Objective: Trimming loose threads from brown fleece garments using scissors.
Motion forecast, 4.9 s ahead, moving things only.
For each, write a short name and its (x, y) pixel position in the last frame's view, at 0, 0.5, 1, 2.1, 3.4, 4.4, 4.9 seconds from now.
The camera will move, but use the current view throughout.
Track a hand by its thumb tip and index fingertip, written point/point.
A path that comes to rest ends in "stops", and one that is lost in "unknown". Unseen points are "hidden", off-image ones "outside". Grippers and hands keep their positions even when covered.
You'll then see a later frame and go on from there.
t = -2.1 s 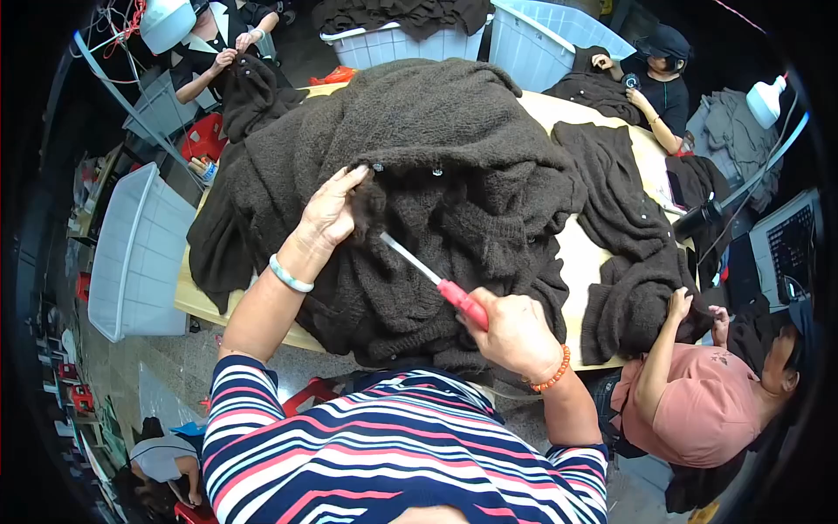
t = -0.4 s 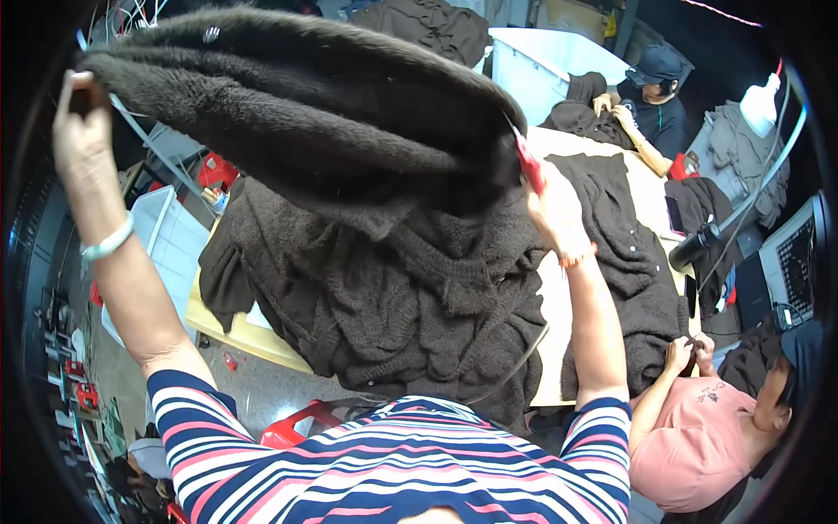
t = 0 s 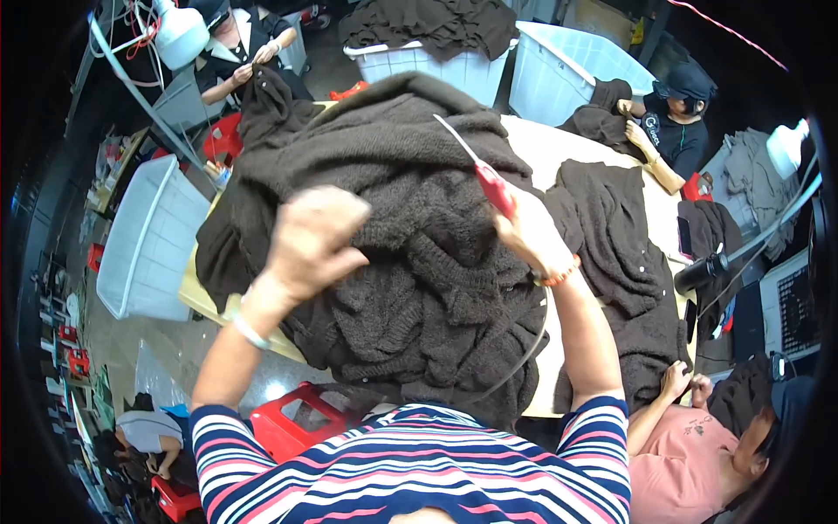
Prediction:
red-handled tool with long metal blade: (482, 170) (486, 292) (491, 211) (440, 120) (441, 297) (466, 313) (404, 288)
brown fleece cardigan: hidden (405, 221) (394, 216) (389, 170) (355, 184) (345, 181) (344, 179)
left hand: (353, 236)/(345, 190) (398, 195)/(410, 189) (353, 229)/(361, 189) (394, 182)/(379, 154) (378, 197)/(380, 196) (257, 205)/(255, 194) (305, 156)/(301, 148)
right hand: (495, 204)/(497, 194) (500, 325)/(502, 311) (481, 253)/(474, 246) (451, 151)/(458, 149) (468, 328)/(467, 313) (478, 347)/(476, 336) (414, 322)/(413, 299)

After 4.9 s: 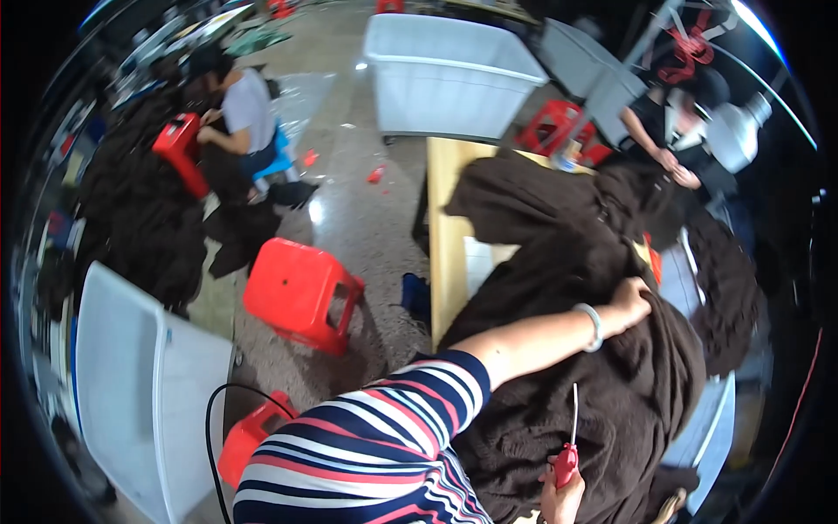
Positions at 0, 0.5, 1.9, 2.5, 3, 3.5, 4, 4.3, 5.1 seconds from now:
red-handled tool with long metal blade: (571, 448) (551, 414) hidden outside outside outside outside outside (584, 434)
brown fleece cardigan: (613, 406) (613, 406) (613, 406) (613, 406) (613, 406) (608, 382) (681, 489) (525, 249) (270, 220)
brown fleece cardigan: (628, 347) (621, 317) outside outside outside stops
left hand: (641, 302)/(645, 292) (627, 313)/(622, 268) unknown
right hand: (549, 468)/(560, 454) (538, 444)/(548, 423) unknown

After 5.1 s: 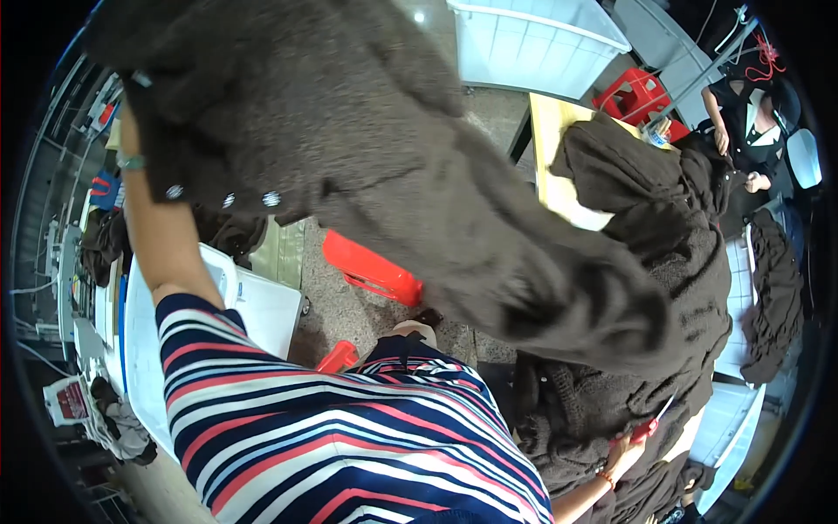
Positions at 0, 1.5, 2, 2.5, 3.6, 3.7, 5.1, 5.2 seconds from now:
red-handled tool with long metal blade: (651, 424) (634, 439) (615, 427) (610, 461) (612, 479) (614, 478) (611, 433) (611, 430)
brown fleece cardigan: (367, 157) (356, 188) (321, 173) (374, 165) hidden hidden hidden hidden
left hand: (101, 121)/(98, 113) (393, 263)/(389, 228) (252, 122)/(254, 122) (493, 202)/(505, 187) (632, 383)/(669, 378) (635, 377)/(669, 371) (644, 377)/(640, 372) (644, 380)/(638, 372)
right hand: (632, 431)/(632, 429) (614, 441)/(614, 441) (594, 430)/(596, 426) (586, 464)/(595, 461) (594, 486)/(608, 482) (595, 486)/(608, 481) (596, 452)/(597, 454) (594, 450)/(596, 452)

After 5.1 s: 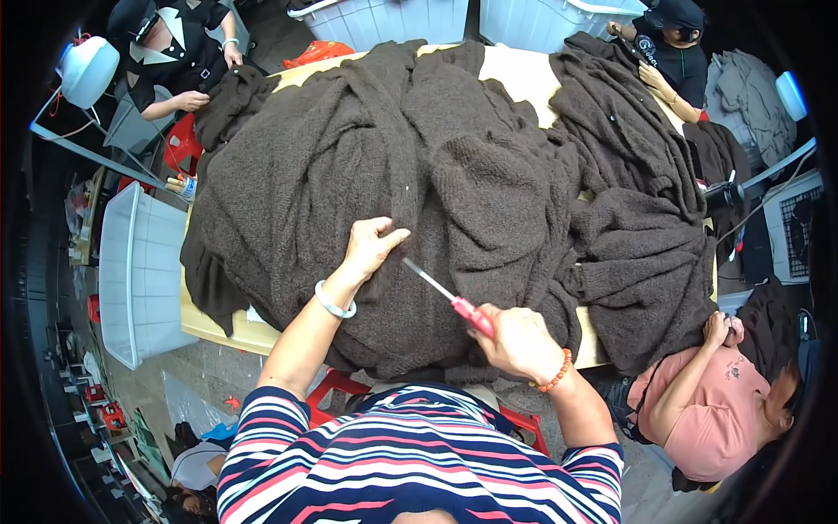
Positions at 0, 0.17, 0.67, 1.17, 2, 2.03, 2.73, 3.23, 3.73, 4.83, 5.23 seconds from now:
red-handled tool with long metal blade: (456, 303) (452, 304) (480, 272) (461, 227) (466, 274) (462, 274) (449, 291) (467, 308) (416, 256) (551, 271) (542, 289)
brown fleece cardigan: (380, 216) (380, 215) (388, 209) (385, 202) (385, 209) (384, 209) (385, 214) (389, 219) (374, 241) (327, 190) (361, 211)
left hand: (404, 230)/(398, 236) (407, 230)/(398, 240) (417, 176)/(399, 177) (409, 187)/(401, 193) (394, 219)/(395, 211) (394, 220)/(395, 212) (389, 221)/(395, 214) (391, 225)/(398, 216) (409, 326)/(401, 305) (394, 327)/(405, 314) (447, 262)/(428, 228)
right hand: (476, 327)/(484, 315) (473, 329)/(481, 317) (494, 301)/(498, 289) (478, 257)/(489, 250) (485, 299)/(495, 294) (482, 299)/(493, 294) (473, 309)/(484, 302) (487, 332)/(494, 321) (431, 290)/(429, 270) (548, 304)/(549, 299) (541, 315)/(549, 310)

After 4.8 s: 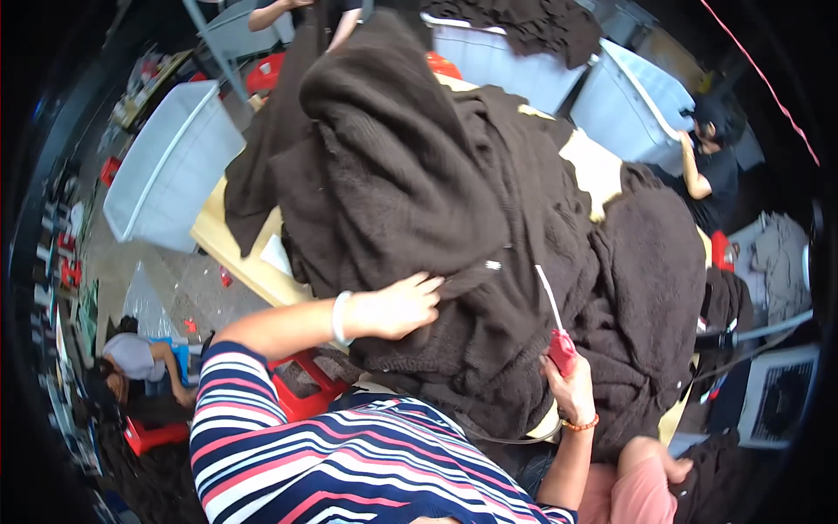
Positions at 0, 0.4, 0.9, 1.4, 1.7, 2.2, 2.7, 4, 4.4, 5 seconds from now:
red-handled tool with long metal blade: (559, 334) (545, 346) (507, 346) (474, 355) (484, 354) (525, 346) (544, 331) (496, 392) (516, 365) (509, 387)
brown fleece cardigan: (406, 183) (441, 218) (437, 215) (424, 212) (430, 214) (419, 215) (393, 236) (442, 266) (430, 230) (424, 256)
left hand: (414, 320)/(428, 314) (485, 288)/(483, 253) (459, 249)/(454, 243) (444, 245)/(443, 242) (437, 260)/(439, 246) (476, 307)/(459, 292) (476, 287)/(468, 268) (422, 370)/(427, 346) (459, 303)/(457, 298) (382, 342)/(347, 319)
right hand: (546, 360)/(548, 357) (537, 367)/(543, 366) (509, 374)/(519, 371) (485, 381)/(495, 375) (493, 374)/(505, 371) (523, 374)/(529, 360) (549, 361)/(549, 358) (515, 409)/(519, 402) (527, 390)/(533, 385) (522, 406)/(527, 397)

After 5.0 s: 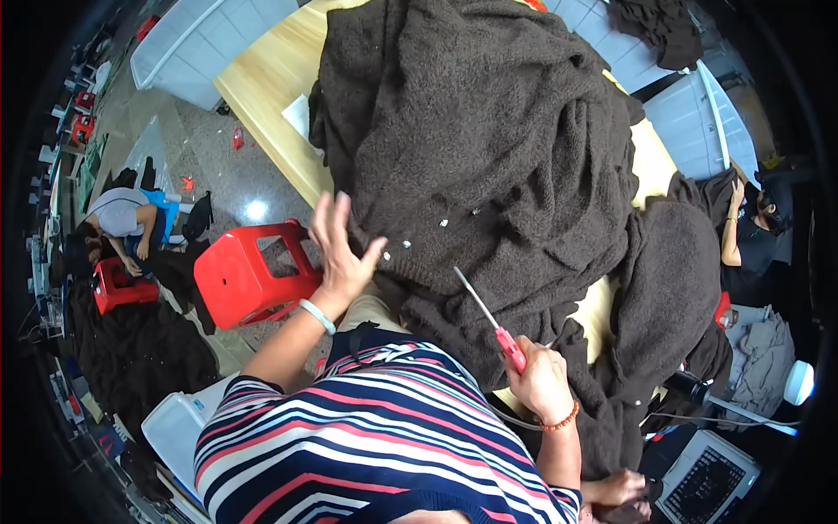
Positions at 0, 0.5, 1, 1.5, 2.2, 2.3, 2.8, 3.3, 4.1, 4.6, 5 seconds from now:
red-handled tool with long metal blade: (500, 333) (527, 304) (558, 321) (556, 325) (548, 254) (547, 238) (539, 211) (572, 295) (543, 358) (543, 360) (542, 366)
brown fleece cardigan: (458, 157) (441, 161) (451, 126) (482, 97) (175, 90) (157, 88) (311, 38) (311, 38) (311, 38) (311, 38) hidden
brown fleece cardigan: hidden hidden hidden hidden (481, 157) (481, 157) (481, 157) (481, 157) (472, 150) (502, 165) (544, 120)
left hand: (380, 237)/(349, 198) (358, 191)/(363, 176) (452, 218)/(449, 210) (498, 175)/(499, 159) unknown
right hand: (507, 359)/(515, 352) (525, 334)/(527, 327) (546, 346)/(548, 336) (544, 351)/(547, 339) (532, 275)/(537, 270) (529, 259)/(532, 252) (520, 229)/(524, 221) (547, 306)/(550, 301) (524, 371)/(529, 365) (528, 373)/(530, 369) (528, 376)/(529, 373)

